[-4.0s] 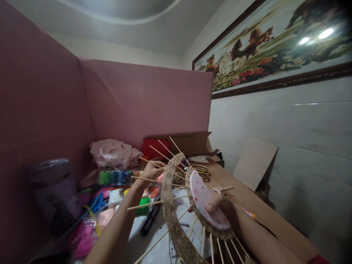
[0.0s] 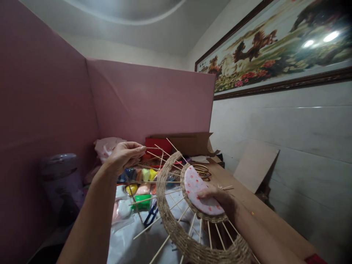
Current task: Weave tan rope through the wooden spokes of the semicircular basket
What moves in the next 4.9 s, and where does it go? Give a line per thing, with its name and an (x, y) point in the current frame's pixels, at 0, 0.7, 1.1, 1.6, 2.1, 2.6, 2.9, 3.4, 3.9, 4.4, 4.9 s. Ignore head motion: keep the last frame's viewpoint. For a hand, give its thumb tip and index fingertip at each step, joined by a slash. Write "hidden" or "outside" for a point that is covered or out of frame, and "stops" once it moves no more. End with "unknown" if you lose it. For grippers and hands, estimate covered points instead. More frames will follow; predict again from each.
semicircular woven basket with wooden spokes: (192, 207) (198, 175) (213, 151) (204, 145) (164, 140) (160, 140) (152, 142) (152, 141) (151, 141) (157, 144) (161, 146)
tan rope: (151, 149) (156, 187) (232, 193) (248, 183) (207, 179) (207, 187) (200, 187) (202, 189) (201, 192) (202, 172) (215, 165)
left hand: (147, 148)/(145, 150) (164, 153)/(166, 149) (218, 211)/(220, 220) (196, 163)/(207, 161) (156, 151)/(158, 148) (154, 149)/(155, 148) (166, 152)/(166, 150) (165, 151)/(165, 149) (163, 150)/(164, 149) (163, 151)/(163, 148) (165, 153)/(165, 150)
right hand: (199, 196)/(191, 195) (204, 169)/(201, 168) (218, 159)/(217, 155) (202, 156)/(199, 154) (200, 166)/(194, 162) (198, 160)/(197, 168) (194, 163)/(190, 167) (194, 166)/(192, 172) (191, 167)/(186, 170) (195, 166)/(194, 171) (221, 165)/(218, 165)

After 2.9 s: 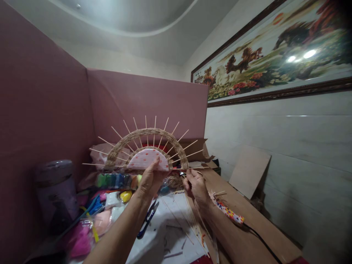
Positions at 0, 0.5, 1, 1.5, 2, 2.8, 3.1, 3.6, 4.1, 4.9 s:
semicircular woven basket with wooden spokes: (147, 149) (147, 148) (147, 148) (152, 150) (156, 152) (157, 155) (163, 155) (162, 154) (166, 153) (152, 149)
tan rope: (193, 192) (194, 195) (193, 198) (195, 178) (207, 171) (208, 174) (197, 176) (195, 185) (192, 192) (189, 182)
left hand: (160, 158)/(160, 157) (159, 158)/(159, 156) (158, 156)/(158, 155) (158, 158)/(158, 155) (160, 160)/(159, 156) (160, 162)/(161, 159) (165, 162)/(166, 160) (165, 162)/(165, 158) (168, 157)/(180, 161) (159, 154)/(162, 153)
right hand: (187, 169)/(184, 173) (186, 172)/(185, 177) (184, 173)/(180, 176) (188, 172)/(187, 177) (212, 171)/(210, 171) (219, 170)/(216, 169) (200, 173)/(198, 176) (188, 173)/(188, 179) (182, 177)/(187, 188) (192, 184)/(191, 170)

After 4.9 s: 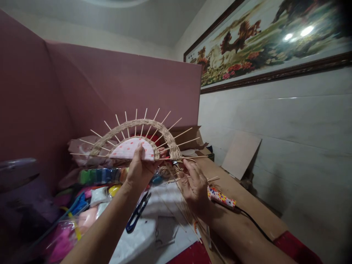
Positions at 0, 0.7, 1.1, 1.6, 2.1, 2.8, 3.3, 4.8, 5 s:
semicircular woven basket with wooden spokes: (136, 139) (145, 141) (159, 147) (158, 148) (156, 148) (149, 146) (145, 149) (152, 165) (153, 165)
tan rope: (179, 172) (181, 188) (187, 193) (185, 189) (186, 195) (190, 162) stops
left hand: (144, 145)/(149, 143) (150, 148)/(157, 149) (160, 153)/(168, 154) (159, 155)/(166, 159) (156, 154)/(162, 157) (147, 152)/(151, 154) (141, 155)/(145, 160) (143, 166)/(150, 172) (143, 165)/(151, 173)
right hand: (183, 174)/(181, 160) (183, 166)/(178, 160) (186, 166)/(182, 161) (189, 165)/(188, 164) (187, 169)/(189, 168) (194, 158)/(194, 161) (192, 160)/(191, 161) (195, 157)/(193, 159) (189, 160)/(190, 164)

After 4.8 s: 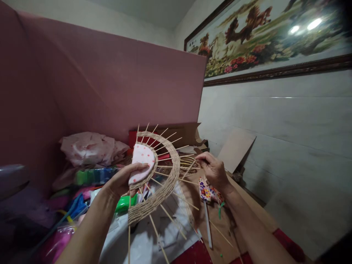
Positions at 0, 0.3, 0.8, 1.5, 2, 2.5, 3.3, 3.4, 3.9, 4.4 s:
semicircular woven basket with wooden spokes: (154, 167) (156, 168) (158, 168) (156, 171) (161, 176) (165, 177) (157, 168) (157, 168) (157, 164) (159, 165)
tan rope: (191, 166) (190, 164) (191, 165) (194, 161) (199, 162) (197, 165) (187, 168) (185, 167) (185, 162) (187, 164)
left hand: (144, 168)/(152, 175) (145, 167)/(154, 176) (148, 169)/(154, 180) (146, 171)/(150, 181) (149, 177)/(153, 185) (153, 177)/(153, 189) (148, 168)/(157, 171) (148, 167)/(157, 168) (151, 164)/(163, 162) (153, 168)/(162, 164)
right hand: (198, 160)/(196, 161) (192, 163)/(193, 166) (186, 166)/(187, 168) (200, 157)/(199, 158) (202, 156)/(201, 157) (193, 161)/(193, 161) (186, 168)/(185, 170) (185, 171)/(184, 171) (181, 168)/(184, 172) (182, 172)/(183, 168)

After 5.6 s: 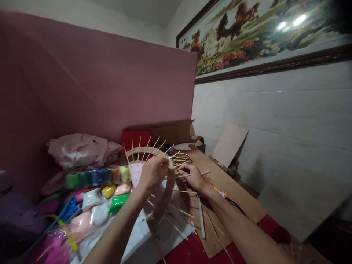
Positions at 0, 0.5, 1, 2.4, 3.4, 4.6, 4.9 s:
semicircular woven basket with wooden spokes: (150, 175) (151, 175) (151, 175) (148, 176) (150, 179) (151, 182) (148, 181)
tan rope: (179, 169) (206, 202) (208, 201) (192, 163) (189, 187) (183, 171) (182, 173)
left hand: (167, 164)/(169, 165) (181, 167)/(179, 167) (179, 165)/(178, 169) (175, 167)/(176, 170) (178, 167)/(177, 170) (138, 177)/(132, 168) unknown
right hand: (179, 172)/(179, 172) (183, 166)/(179, 166) (185, 166)/(181, 166) (198, 154)/(198, 154) (209, 156)/(206, 151) (181, 171)/(180, 169) (180, 171)/(180, 170)

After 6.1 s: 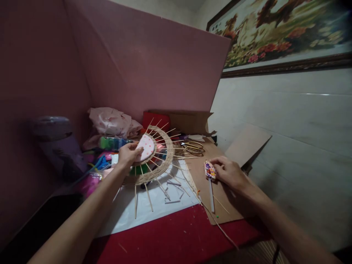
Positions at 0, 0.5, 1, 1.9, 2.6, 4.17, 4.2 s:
semicircular woven basket with wooden spokes: (154, 150) (156, 151) (155, 151) (159, 155) (159, 157) (163, 159) (163, 159)
floral-patterned hot glue gun: (211, 170) (214, 172) (240, 148) (195, 163) (201, 156) (246, 141) (246, 141)
left hand: (145, 148)/(141, 146) (145, 149)/(141, 148) (144, 149)/(140, 148) (156, 175)/(159, 175) (168, 179)/(167, 186) (216, 172)/(215, 165) (216, 172)/(214, 165)
right hand: (213, 167)/(208, 165) (220, 177)/(213, 166) (233, 153)/(233, 148) (190, 162)/(183, 169) (199, 156)/(193, 159) (237, 138)/(230, 138) (237, 138)/(230, 138)

